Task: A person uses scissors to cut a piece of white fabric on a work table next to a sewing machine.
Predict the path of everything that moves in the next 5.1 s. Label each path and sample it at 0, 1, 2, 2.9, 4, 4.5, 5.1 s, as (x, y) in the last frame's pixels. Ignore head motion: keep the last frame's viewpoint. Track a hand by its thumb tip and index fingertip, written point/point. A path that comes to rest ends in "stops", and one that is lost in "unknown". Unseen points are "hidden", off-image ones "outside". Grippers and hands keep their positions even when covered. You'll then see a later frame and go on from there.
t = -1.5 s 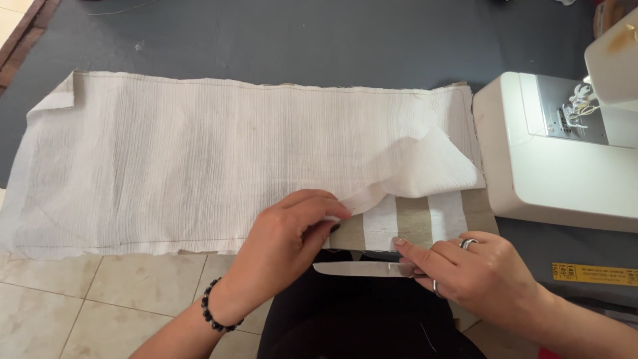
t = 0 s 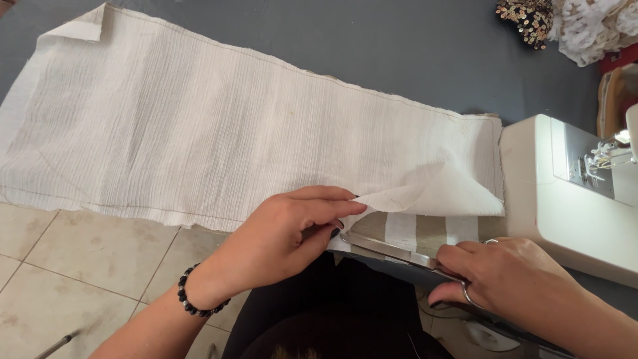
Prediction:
metal scissors: (421, 260) (418, 262) (416, 263) (416, 261) (415, 267) (412, 266) (454, 287)
white fabric with striped underlayer: (259, 145) (259, 144) (258, 145) (257, 146) (295, 150) (293, 143) (285, 145)
left hand: (325, 228)/(363, 209) (326, 223)/(362, 206) (330, 219)/(360, 204) (330, 219)/(361, 206) (348, 228)/(380, 217) (321, 170)/(340, 132) (336, 237)/(356, 220)
right hand: (430, 300)/(458, 273) (427, 308)/(455, 278) (420, 307)/(452, 273) (422, 308)/(457, 275) (409, 295)/(416, 253) (409, 294)/(421, 262) (436, 353)/(457, 304)

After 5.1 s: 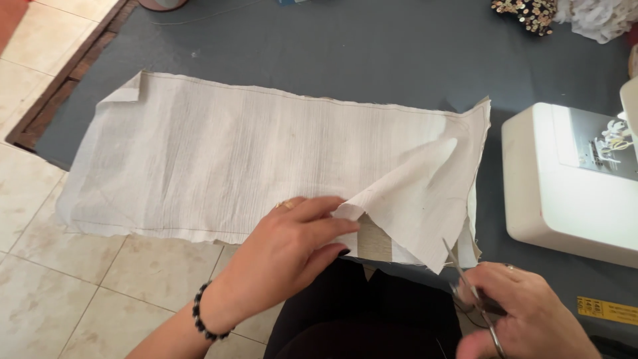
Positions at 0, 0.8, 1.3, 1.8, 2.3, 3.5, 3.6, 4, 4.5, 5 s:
metal scissors: (471, 287) (417, 267) (421, 263) (417, 265) (446, 288) (412, 264) stops
white fabric with striped underlayer: (284, 165) (262, 164) stops
left hand: (337, 242)/(354, 226) (313, 237)/(342, 223) (311, 234)/(340, 218) (311, 231)/(340, 209) (310, 243)/(344, 214) (300, 242)/(342, 212) stops
right hand: (455, 355)/(476, 305) (429, 314)/(461, 281) (432, 304)/(462, 277) (431, 322)/(462, 279) (463, 354)/(496, 305) (426, 309)/(457, 275) (427, 306)/(459, 275) (429, 318)/(460, 273) (423, 301)/(455, 268) (424, 297)/(455, 269)

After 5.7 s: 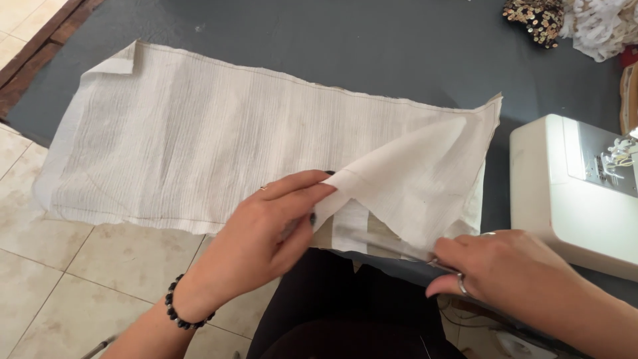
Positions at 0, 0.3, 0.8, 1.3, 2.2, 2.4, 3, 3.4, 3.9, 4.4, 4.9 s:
metal scissors: (424, 257) (622, 158) (500, 246) (492, 239) (430, 280) (416, 262) (401, 254) (404, 253) stops
white fabric with striped underlayer: (277, 155) (273, 160) (278, 159) (286, 154) (293, 161) (279, 162) (259, 158) (259, 159) (267, 158) stops
left hand: (306, 221)/(332, 190) (331, 218)/(351, 210) (370, 209)/(398, 215) (385, 136)/(383, 147) (310, 226)/(308, 232) (308, 222)/(306, 230) (309, 222)/(300, 232) (309, 215)/(298, 223) (291, 248)/(280, 239) (292, 252)/(289, 245) (291, 235)/(291, 236)
right hand: (432, 297)/(461, 269) (578, 216)/(582, 207) (465, 284)/(478, 250) (469, 263)/(485, 267) (432, 348)/(454, 297) (423, 315)/(452, 279) (411, 295)/(439, 265) (413, 292)/(442, 263) (419, 294)/(450, 261) (420, 292)/(446, 261) (418, 288)/(448, 259)

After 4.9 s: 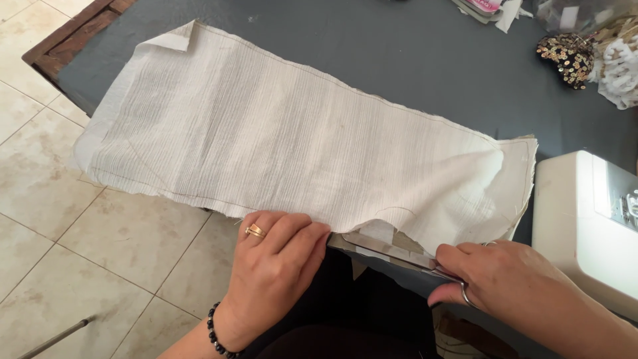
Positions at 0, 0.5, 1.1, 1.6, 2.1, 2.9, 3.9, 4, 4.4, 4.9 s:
metal scissors: (419, 260) (414, 261) (427, 265) (414, 259) (401, 254) (411, 255) (398, 249) (398, 249) (407, 252) (410, 251)
left hand: (323, 228)/(323, 230) (323, 229)/(323, 229) (331, 227)/(332, 225) (319, 218)/(319, 217) (321, 218)/(320, 216) (311, 203)/(311, 198) (297, 234)/(324, 221) (295, 232)/(322, 218) (292, 224)/(317, 205) (259, 241)/(247, 241)
right hand: (430, 302)/(463, 276) (426, 296)/(455, 272) (435, 314)/(467, 274) (425, 305)/(459, 270) (412, 293)/(444, 264) (422, 307)/(456, 264) (409, 285)/(440, 259) (409, 283)/(440, 260) (420, 291)/(452, 261) (424, 311)/(451, 260)

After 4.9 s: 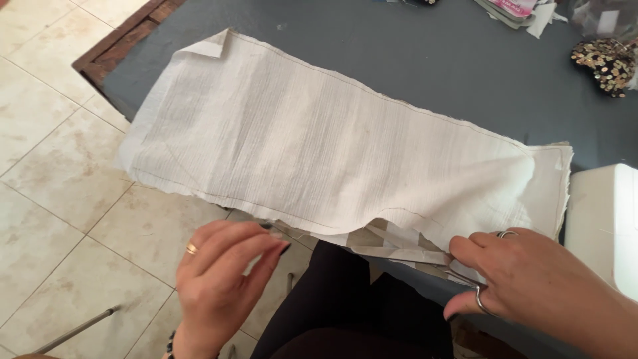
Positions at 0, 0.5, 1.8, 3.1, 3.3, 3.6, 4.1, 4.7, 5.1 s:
metal scissors: (433, 258) (423, 257) (414, 250) (409, 250) (409, 250) (411, 252) stops
left hand: (287, 241)/(276, 241) (323, 226)/(326, 223) (319, 219)/(323, 223) stops
right hand: (446, 321)/(477, 270) (434, 303)/(468, 267) (428, 282)/(463, 264) (423, 285)/(455, 260) (422, 288)/(457, 261) (424, 299)/(459, 262) (425, 296)/(462, 261) (426, 300)/(465, 264) (432, 301)/(472, 264)

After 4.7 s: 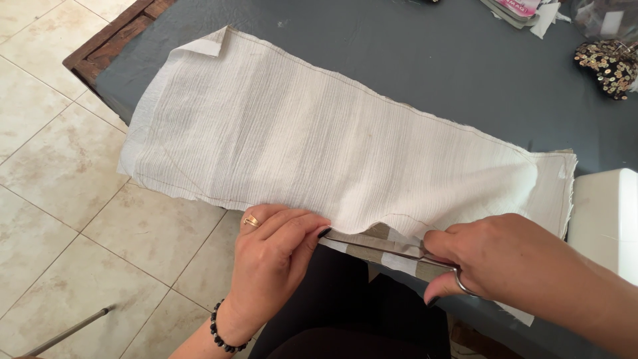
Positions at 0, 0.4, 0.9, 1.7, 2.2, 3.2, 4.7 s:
metal scissors: (411, 252) (414, 252) (409, 251) (434, 295) (491, 281) (490, 281) (504, 281)
white fabric with striped underlayer: (343, 156) (344, 155) (344, 155) (352, 167) (366, 176) (381, 178) (398, 124)
left hand: (320, 222)/(324, 224) (320, 223)/(322, 226) (321, 223)/(326, 225) (311, 246)/(302, 252) (317, 249)/(336, 248) (351, 252)/(349, 241) (413, 174)/(398, 175)
right hand: (425, 302)/(464, 266) (430, 303)/(471, 266) (426, 289)/(458, 262) (426, 308)/(443, 267) (455, 305)/(466, 267) (455, 297)/(465, 271) (483, 351)/(530, 308)

